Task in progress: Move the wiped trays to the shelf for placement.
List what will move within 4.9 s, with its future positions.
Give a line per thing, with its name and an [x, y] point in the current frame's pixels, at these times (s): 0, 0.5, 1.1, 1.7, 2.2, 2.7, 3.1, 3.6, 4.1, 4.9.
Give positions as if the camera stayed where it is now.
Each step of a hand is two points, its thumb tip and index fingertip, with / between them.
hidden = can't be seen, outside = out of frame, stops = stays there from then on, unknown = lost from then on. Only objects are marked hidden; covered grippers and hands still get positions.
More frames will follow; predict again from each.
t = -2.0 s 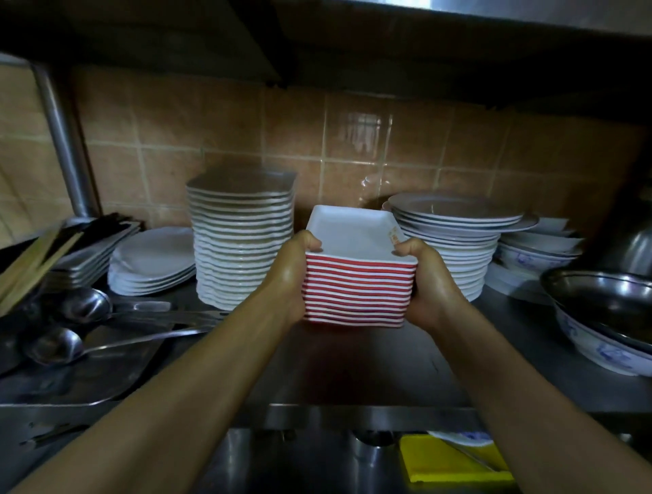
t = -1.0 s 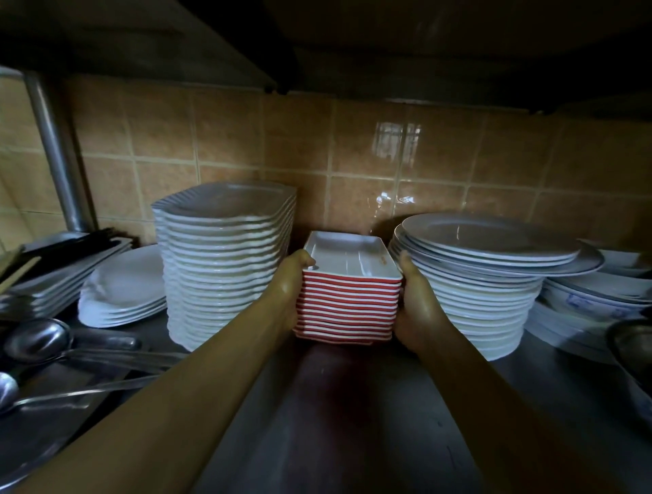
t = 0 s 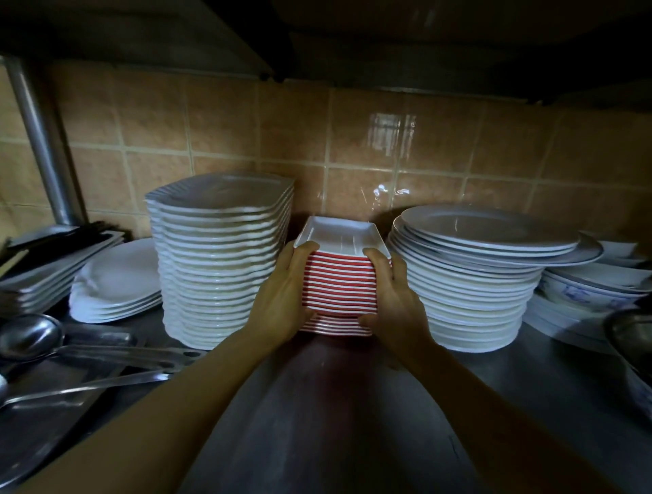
tall stack of red-and-white rectangular trays: [341, 268] [341, 262] [331, 269] [327, 290] hidden hidden hidden hidden hidden hidden
left hand: [318, 306]/[312, 244] [318, 307]/[314, 246] [320, 321]/[297, 246] [138, 440]/[103, 346] unknown
right hand: [360, 309]/[367, 247] [353, 308]/[364, 252] [345, 321]/[375, 253] [183, 435]/[214, 338] unknown

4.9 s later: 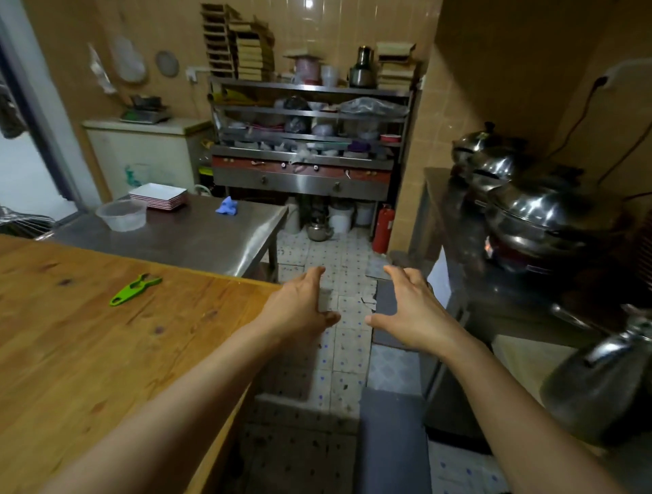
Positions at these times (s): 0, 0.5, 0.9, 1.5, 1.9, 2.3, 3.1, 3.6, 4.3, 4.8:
left hand: [340, 311]/[327, 259] [333, 218]/[325, 192] [343, 193]/[332, 176] [325, 165]/[314, 153] [303, 148]/[293, 138] [279, 146]/[264, 139] [217, 147]/[201, 144] [188, 154]/[172, 152] [168, 168]/[160, 170] [165, 179]/[168, 183]
right hand: [359, 312]/[383, 258] [346, 222]/[362, 195] [354, 193]/[362, 173] [335, 163]/[338, 148] [311, 147]/[313, 134] [285, 144]/[280, 135] [220, 145]/[205, 136] [188, 150]/[168, 145] [161, 167]/[140, 167] [153, 183]/[140, 188]

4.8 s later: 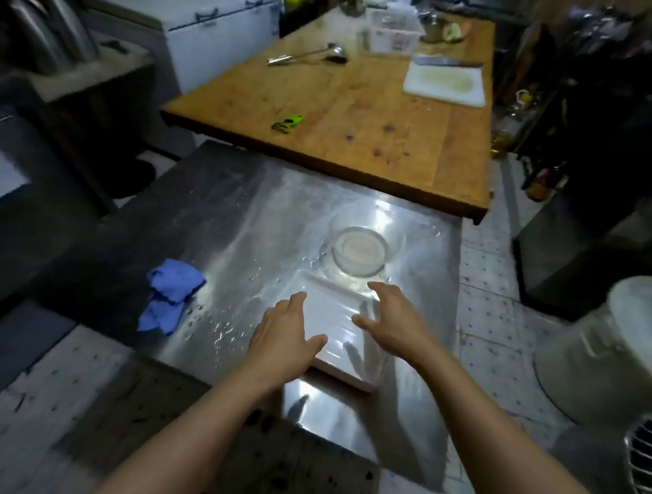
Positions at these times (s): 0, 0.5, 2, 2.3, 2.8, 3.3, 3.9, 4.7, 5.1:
short stack of red-and-white rectangular trays: [332, 330] [329, 330] [339, 348] [330, 334] [140, 331] outside outside outside outside
left hand: [325, 331]/[303, 285] [323, 348]/[287, 359] [308, 365]/[302, 341] [297, 362]/[301, 336] [62, 382]/[69, 344] outside outside outside outside
right hand: [352, 313]/[368, 279] [356, 296]/[365, 307] [367, 357]/[359, 331] [367, 339]/[356, 303] [194, 315]/[171, 275] outside outside outside outside

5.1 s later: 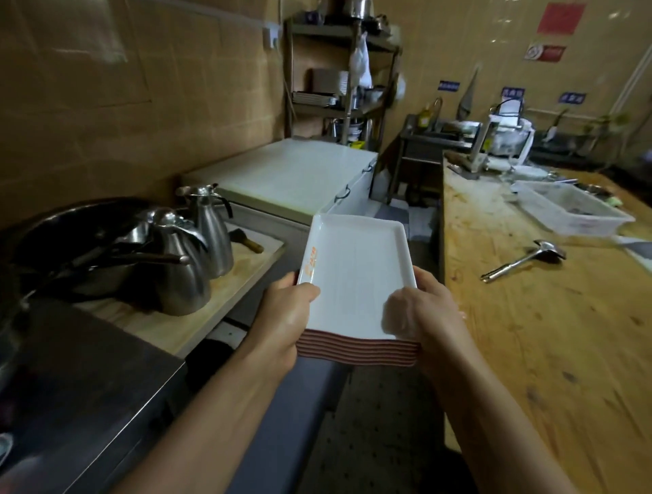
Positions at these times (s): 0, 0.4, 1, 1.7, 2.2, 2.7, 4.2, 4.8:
short stack of red-and-white rectangular trays: [357, 287] [370, 201] [390, 151] [404, 128] [414, 117] [412, 110] [380, 87] [366, 78]
left hand: [315, 292]/[329, 272] [343, 198]/[351, 189] [373, 147]/[379, 141] [391, 123]/[394, 122] [404, 114]/[407, 112] [405, 109]/[407, 107] [375, 87]/[373, 87] [363, 78]/[362, 78]
right hand: [388, 295]/[397, 263] [387, 209]/[397, 192] [405, 158]/[411, 149] [414, 132]/[420, 127] [424, 118]/[427, 115] [421, 111]/[421, 108] [385, 88]/[384, 85] [368, 77]/[368, 76]

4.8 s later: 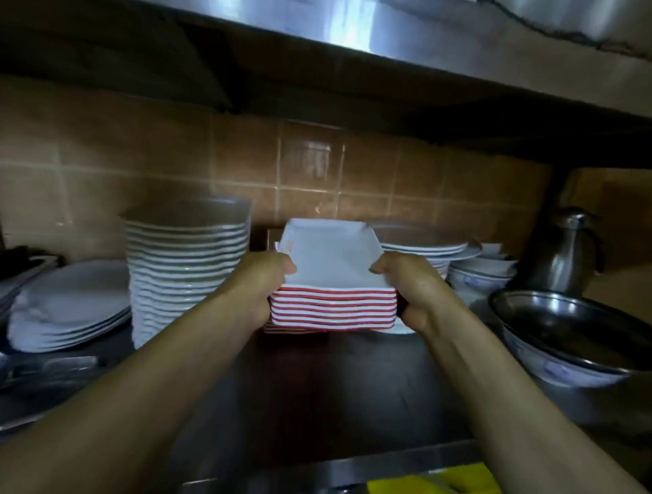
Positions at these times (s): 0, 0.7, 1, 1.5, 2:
short stack of red-and-white rectangular trays: [331, 273] [317, 243] [318, 243] [318, 240] [312, 234]
left hand: [292, 273]/[301, 268] [284, 242]/[290, 241] [286, 240]/[292, 239] [311, 273]/[285, 215] [301, 257]/[284, 226]
right hand: [369, 270]/[360, 265] [345, 238]/[344, 234] [344, 224]/[333, 231] [332, 268]/[341, 229] [321, 255]/[333, 217]

